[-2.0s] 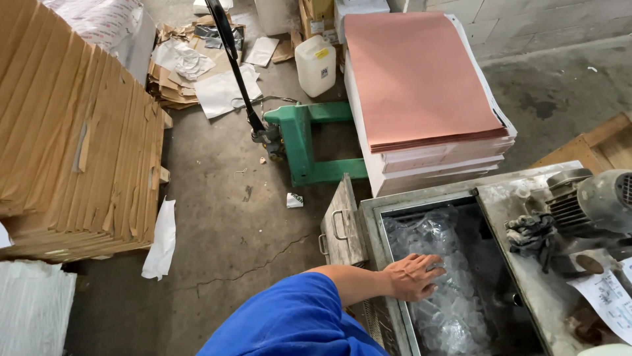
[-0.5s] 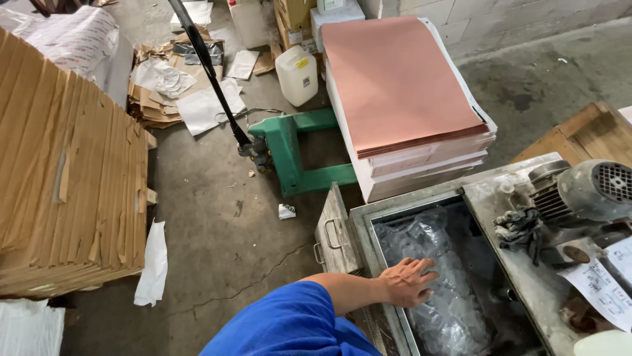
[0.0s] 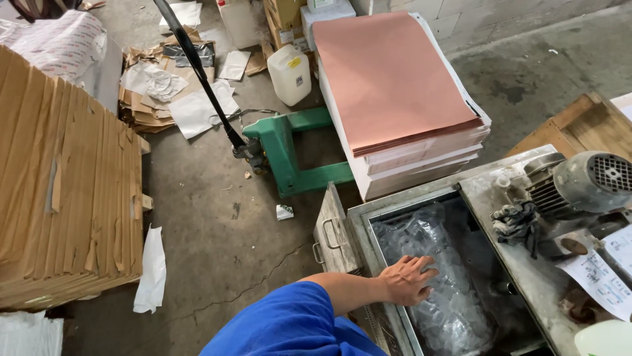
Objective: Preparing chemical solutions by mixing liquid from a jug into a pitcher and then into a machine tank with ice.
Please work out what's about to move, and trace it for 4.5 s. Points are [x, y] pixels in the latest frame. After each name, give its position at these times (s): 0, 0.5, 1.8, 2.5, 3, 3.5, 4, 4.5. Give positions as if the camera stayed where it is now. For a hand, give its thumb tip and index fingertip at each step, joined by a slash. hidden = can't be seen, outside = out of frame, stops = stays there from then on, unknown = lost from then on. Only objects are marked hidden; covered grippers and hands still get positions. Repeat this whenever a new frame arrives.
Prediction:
white ALCOPLUS jug: hidden outside outside outside outside outside outside [494, 350]
left hand: [430, 292]/[437, 274] [431, 285]/[440, 268] [455, 290]/[465, 272] [475, 299]/[487, 280] outside outside outside [521, 355]/[530, 346]

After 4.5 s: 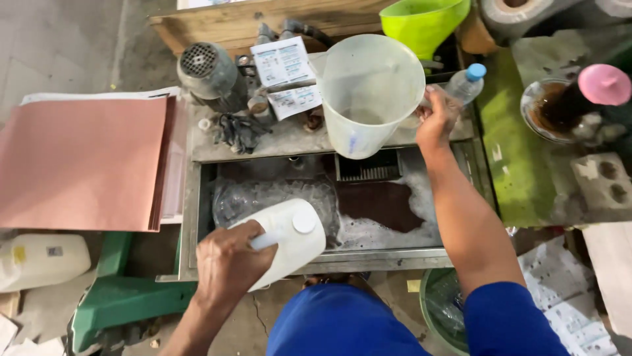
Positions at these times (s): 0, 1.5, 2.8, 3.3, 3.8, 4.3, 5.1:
white ALCOPLUS jug: [279, 242] [287, 254] [283, 255] [287, 253] [282, 217] [257, 160] [255, 156]
white jug screw cap: [304, 221] [297, 232] [294, 237] [327, 222] hidden hidden hidden
left hand: [266, 240]/[261, 230] [276, 255]/[267, 252] [277, 262]/[267, 256] [284, 254]/[270, 239] [292, 193]/[282, 172] [304, 103]/[293, 77] [314, 86]/[303, 63]
right hand: [434, 88]/[427, 103] [311, 252]/[290, 236] [307, 251]/[289, 226] [333, 214]/[315, 219] [301, 207]/[301, 192] [294, 160]/[278, 158] [287, 159]/[267, 159]

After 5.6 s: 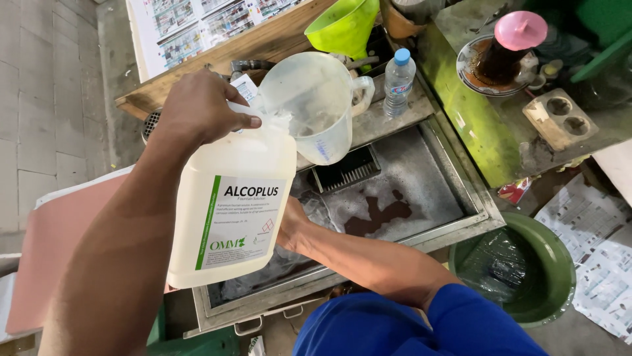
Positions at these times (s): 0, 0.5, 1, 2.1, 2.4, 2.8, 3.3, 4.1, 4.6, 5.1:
white ALCOPLUS jug: [233, 201] [236, 198] [237, 201] [249, 203] [267, 237] [271, 278] [273, 291] [268, 293] [269, 296] [277, 284]
white jug screw cap: hidden hidden hidden hidden hidden [276, 235] [264, 274] [267, 277] [270, 278] [281, 266]
left hand: [257, 124]/[242, 108] [255, 124]/[240, 109] [254, 127]/[240, 111] [241, 159]/[226, 141] [246, 228]/[230, 217] [256, 278]/[237, 272] [266, 293]/[248, 290] [267, 301]/[252, 296] [269, 305]/[255, 301] [284, 300]/[264, 286]
right hand: [265, 194]/[247, 200] [269, 191]/[253, 197] [269, 192]/[253, 198] [285, 179]/[274, 180] [298, 192]/[293, 198] [278, 254]/[263, 229] [283, 281]/[252, 277] [275, 304]/[257, 256] [282, 298]/[276, 267] [313, 139]/[320, 101]

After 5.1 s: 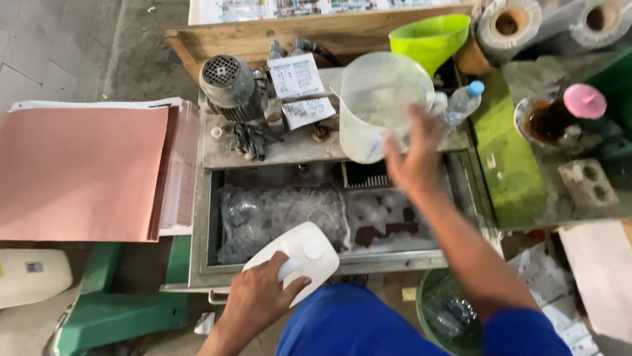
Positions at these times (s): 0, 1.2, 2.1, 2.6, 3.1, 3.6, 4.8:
clear plastic measuring pitcher: [381, 107] [465, 213] [501, 249] [501, 234] [493, 228] [445, 202] [419, 201]
white ALCOPLUS jug: [293, 263] [304, 174] [363, 106] [377, 101] [385, 102] stops
white jug screw cap: [313, 247] [357, 135] [414, 58] [420, 53] [416, 59] stops
left hand: [307, 279]/[287, 261] [335, 159]/[312, 163] [396, 76]/[375, 75] [397, 77]/[385, 57] [336, 133]/[321, 109] [274, 253]/[264, 240] [276, 237]/[268, 223]
right hand: [382, 141]/[405, 110] [494, 233]/[510, 237] [473, 245]/[499, 255] [464, 231]/[492, 239] [442, 222]/[469, 228] [390, 208]/[410, 205] [383, 222]/[394, 213]

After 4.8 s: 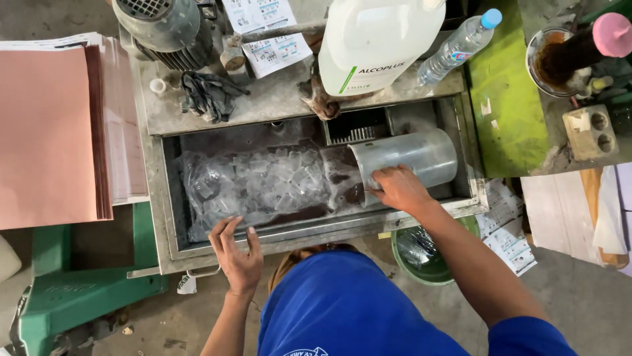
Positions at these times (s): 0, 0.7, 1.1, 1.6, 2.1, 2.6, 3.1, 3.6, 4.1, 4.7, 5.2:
clear plastic measuring pitcher: [405, 164] [413, 174] [418, 164] [437, 150] [417, 160] [373, 173] [385, 200] [412, 228] [434, 305] outside outside
steel tank lid with handles: [188, 271] [188, 271] [188, 271] [188, 271] [188, 271] [161, 255] [169, 268] [182, 299] outside outside outside
left hand: [251, 230]/[239, 217] [238, 238]/[223, 227] [237, 240]/[224, 230] [235, 244]/[221, 234] [269, 266]/[263, 257] [224, 258]/[210, 249] [208, 273]/[210, 265] [211, 283]/[205, 290] [238, 320]/[228, 341] outside [228, 347]/outside
right hand: [368, 192]/[378, 180] [386, 186]/[400, 171] [388, 184]/[398, 165] [383, 179]/[398, 166] [360, 188]/[379, 177] [351, 195]/[373, 179] [346, 216]/[372, 204] [428, 243]/[445, 251] [464, 325]/[460, 335] outside outside

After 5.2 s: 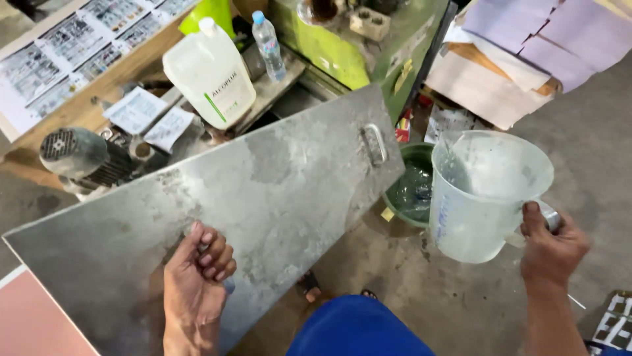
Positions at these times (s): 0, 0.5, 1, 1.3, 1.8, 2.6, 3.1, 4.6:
clear plastic measuring pitcher: [487, 194] [325, 93] [290, 140] [231, 117] stops
steel tank lid with handles: [222, 213] [221, 195] [253, 183] [257, 194] [254, 181] [255, 166] [255, 161] [254, 161]
left hand: [195, 224]/[205, 244] [177, 177]/[179, 188] [193, 182]/[196, 191] [192, 192]/[199, 201] [189, 191]/[198, 200] [177, 209]/[183, 215] [182, 201]/[190, 206] [180, 206]/[194, 211]
right hand: [528, 207]/[527, 216] [385, 146]/[388, 144] [334, 187]/[340, 155] [359, 155]/[363, 134] [368, 139]/[372, 137] [321, 100]/[322, 98] [319, 93]/[320, 91] [319, 99]/[317, 97]

